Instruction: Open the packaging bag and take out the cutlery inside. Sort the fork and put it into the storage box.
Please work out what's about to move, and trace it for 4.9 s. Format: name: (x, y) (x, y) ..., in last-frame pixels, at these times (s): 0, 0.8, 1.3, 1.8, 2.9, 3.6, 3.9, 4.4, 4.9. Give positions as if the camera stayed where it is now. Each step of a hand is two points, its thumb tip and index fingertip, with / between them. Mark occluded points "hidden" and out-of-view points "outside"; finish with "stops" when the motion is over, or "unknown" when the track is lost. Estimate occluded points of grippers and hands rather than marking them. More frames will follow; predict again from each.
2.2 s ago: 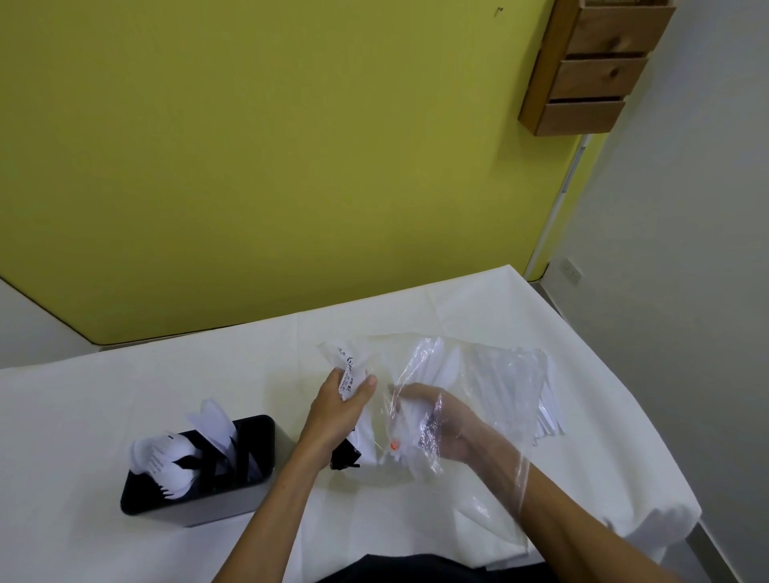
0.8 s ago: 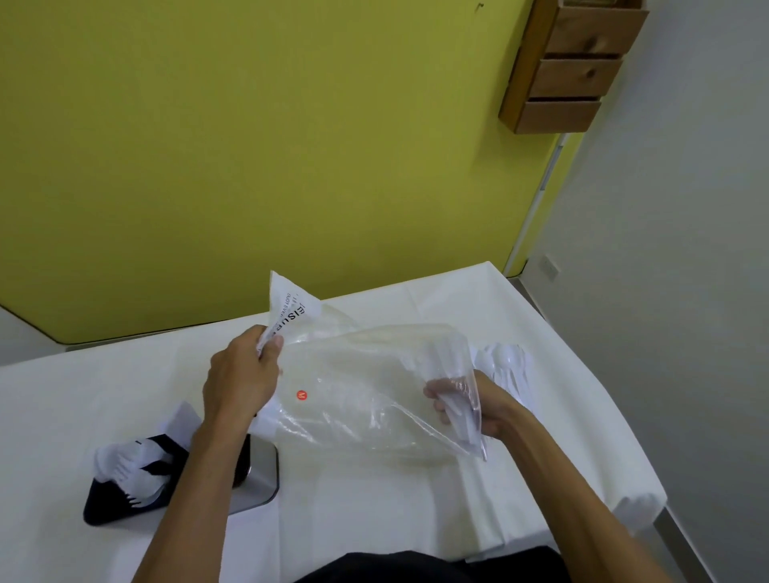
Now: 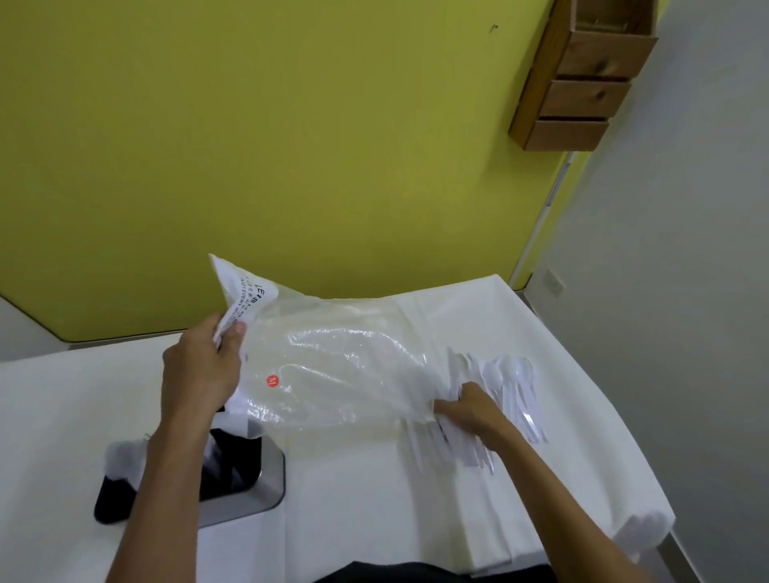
clear plastic packaging bag: (327, 361) (305, 335) outside outside hidden hidden hidden hidden hidden
bundle of white plastic knives: (457, 421) (411, 419) stops
left hand: (235, 320)/(240, 328) (196, 312)/(206, 314) outside outside (317, 398)/(327, 380) (372, 456)/(385, 431) (358, 447)/(375, 443) (379, 411)/(373, 409) (361, 412)/(358, 420)
right hand: (435, 406)/(448, 411) (404, 336)/(406, 338) (68, 341)/(74, 322) (12, 438)/(31, 421) (363, 395)/(363, 413) (425, 439)/(428, 430) (395, 442)/(406, 438) (400, 432)/(407, 429) (412, 433)/(417, 422)

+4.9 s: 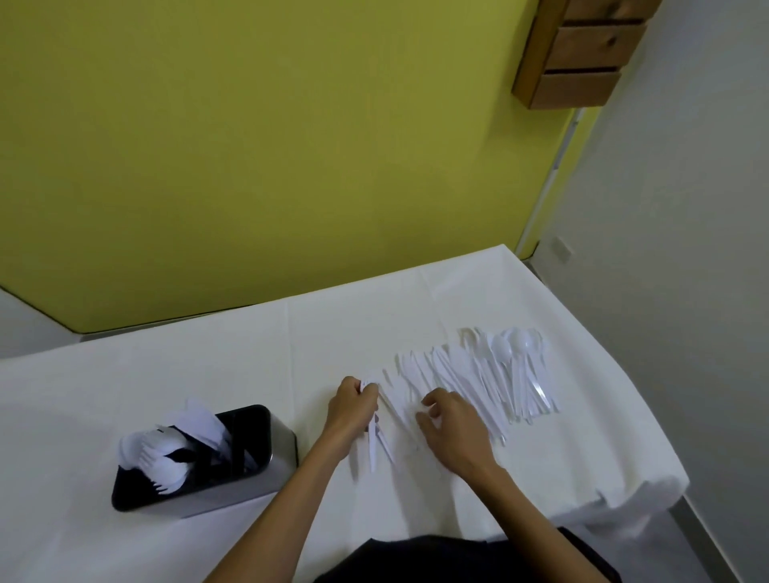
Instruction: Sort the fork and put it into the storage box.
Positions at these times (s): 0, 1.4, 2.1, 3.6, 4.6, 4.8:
bunch of white plastic forks: (371, 421) (435, 413) (426, 402) (420, 399) (426, 403) (427, 398)
left hand: (370, 391)/(367, 399) (432, 393)/(448, 391) (424, 368)/(430, 368) (427, 350)/(423, 355) (437, 374)/(441, 376) (438, 354)/(433, 365)
right hand: (422, 410)/(427, 398) (485, 395)/(488, 382) (470, 380)/(472, 382) (441, 397)/(449, 398) (514, 387)/(515, 395) (493, 384)/(489, 390)

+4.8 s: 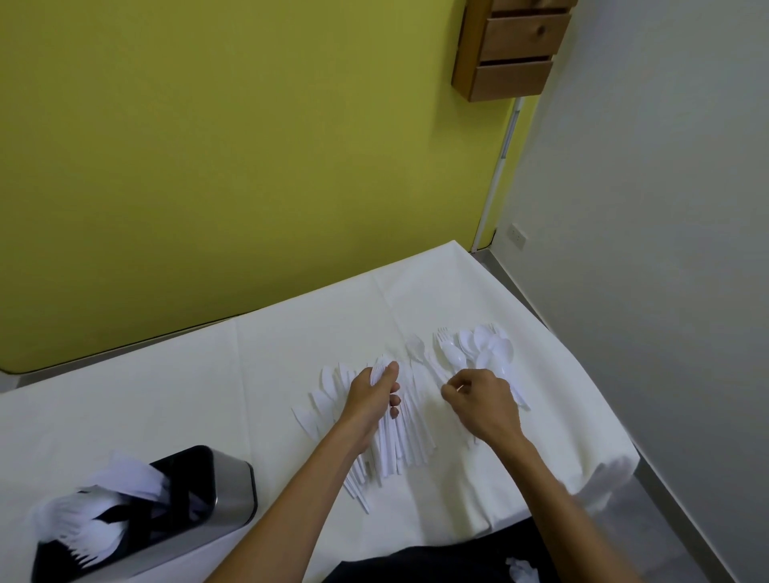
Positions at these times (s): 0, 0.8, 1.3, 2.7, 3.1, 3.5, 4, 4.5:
bunch of white plastic forks: (386, 409) (377, 409) (362, 385) outside (40, 538) (97, 511) (89, 543) (89, 543)
left hand: (393, 363)/(390, 373) (383, 349)/(378, 367) (339, 327)/(355, 358) outside (28, 498)/(45, 497) (128, 492)/(90, 476) (149, 467)/(138, 429) (361, 457)/(372, 437)
right hand: (448, 388)/(446, 394) (434, 384)/(430, 398) (409, 382)/(389, 387) (169, 483)/(177, 447) (165, 486)/(172, 457) (145, 497)/(160, 466) (221, 465)/(227, 426) (444, 440)/(446, 414)

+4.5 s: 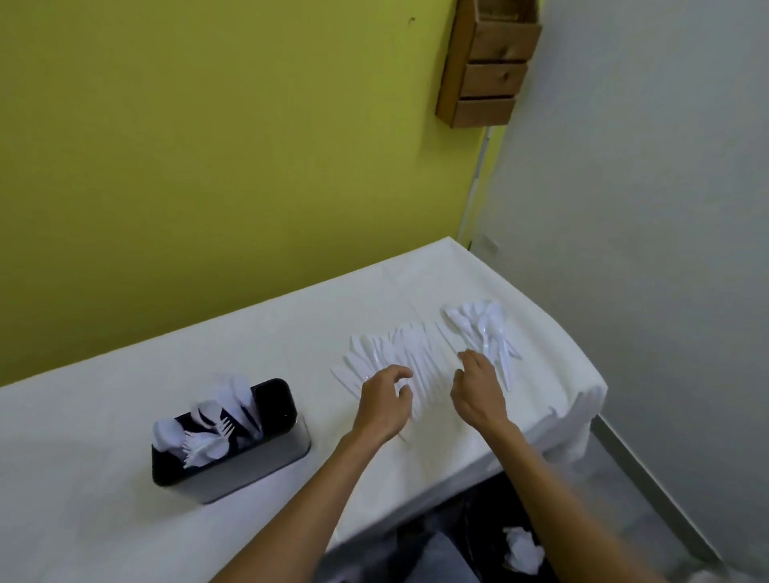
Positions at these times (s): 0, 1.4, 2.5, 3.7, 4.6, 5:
bunch of white plastic forks: hidden (424, 371) (417, 352) (417, 359) (411, 366) (409, 371)
left hand: (404, 385)/(409, 372) (407, 356)/(424, 355) (405, 323)/(418, 325) (406, 328)/(415, 342) (406, 336)/(413, 344) (404, 338)/(412, 345)
right hand: (464, 374)/(463, 357) (458, 333)/(465, 336) (466, 332)/(470, 308) (454, 347)/(456, 337) (480, 335)/(484, 331) (482, 329)/(502, 327)

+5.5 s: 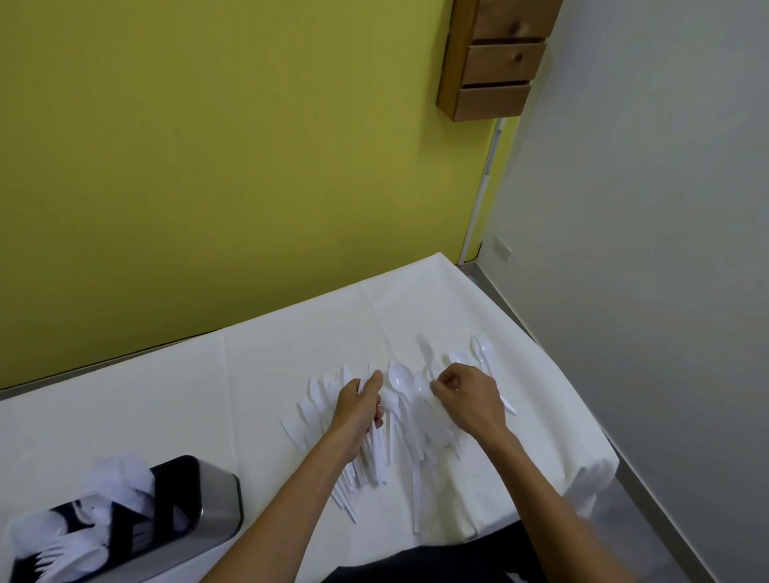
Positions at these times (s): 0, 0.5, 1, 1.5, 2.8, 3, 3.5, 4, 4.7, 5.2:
bunch of white plastic forks: (374, 423) (372, 425) (378, 416) (361, 412) (316, 427) (278, 429) outside outside outside (59, 532)
white plastic fork: hidden (490, 371) (471, 378) (384, 403) hidden hidden hidden hidden hidden hidden
white plastic spoon: (437, 379) (441, 395) (441, 395) (441, 395) hidden hidden hidden hidden hidden hidden
left hand: (378, 374)/(380, 390) (374, 377)/(377, 383) (387, 380)/(391, 386) (352, 359)/(361, 369) (284, 378)/(304, 389) (231, 374)/(254, 404) outside outside outside (24, 552)/(51, 504)
right hand: (438, 384)/(438, 388) (489, 372)/(504, 371) (472, 388)/(487, 401) (391, 403)/(398, 424) (352, 414)/(331, 429) (331, 405)/(304, 425) (176, 502)/(177, 454) (180, 503)/(169, 456) stops

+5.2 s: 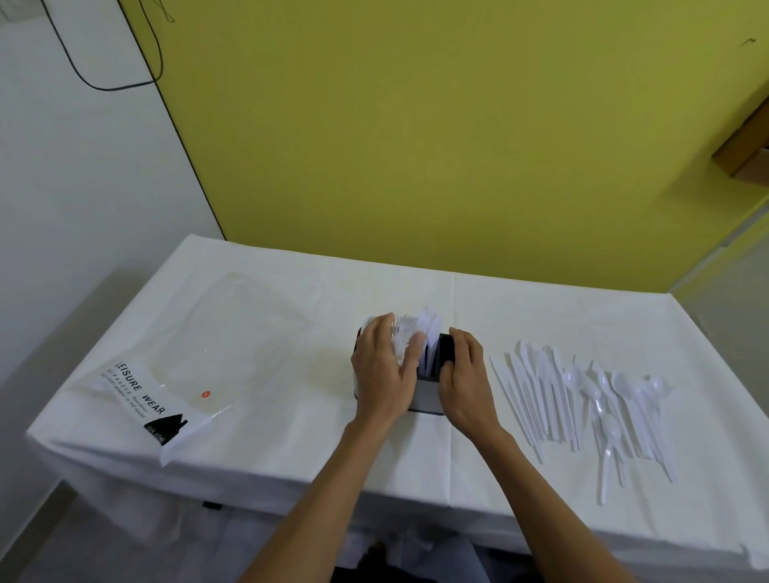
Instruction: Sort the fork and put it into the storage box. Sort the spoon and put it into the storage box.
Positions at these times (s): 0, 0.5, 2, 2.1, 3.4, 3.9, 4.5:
bunch of white plastic forks: (400, 337) (401, 334) (394, 352) stops
bunch of white plastic spoons: hidden hidden (568, 393) (569, 396) (567, 387) (566, 396) (548, 398)
white plastic spoon: (607, 448) (607, 448) hidden hidden (620, 408) (629, 393) hidden
left hand: (415, 331)/(393, 319) (429, 336)/(392, 299) (545, 398)/(548, 371) (549, 402)/(551, 376) (584, 368)/(574, 354) (577, 357)/(573, 359) (550, 373)/(554, 368)
right hand: (453, 363)/(452, 332) (452, 361)/(452, 332) (569, 420)/(569, 402) (579, 416)/(578, 402) (585, 417)/(601, 424) (605, 416)/(599, 423) (614, 418)/(619, 425)

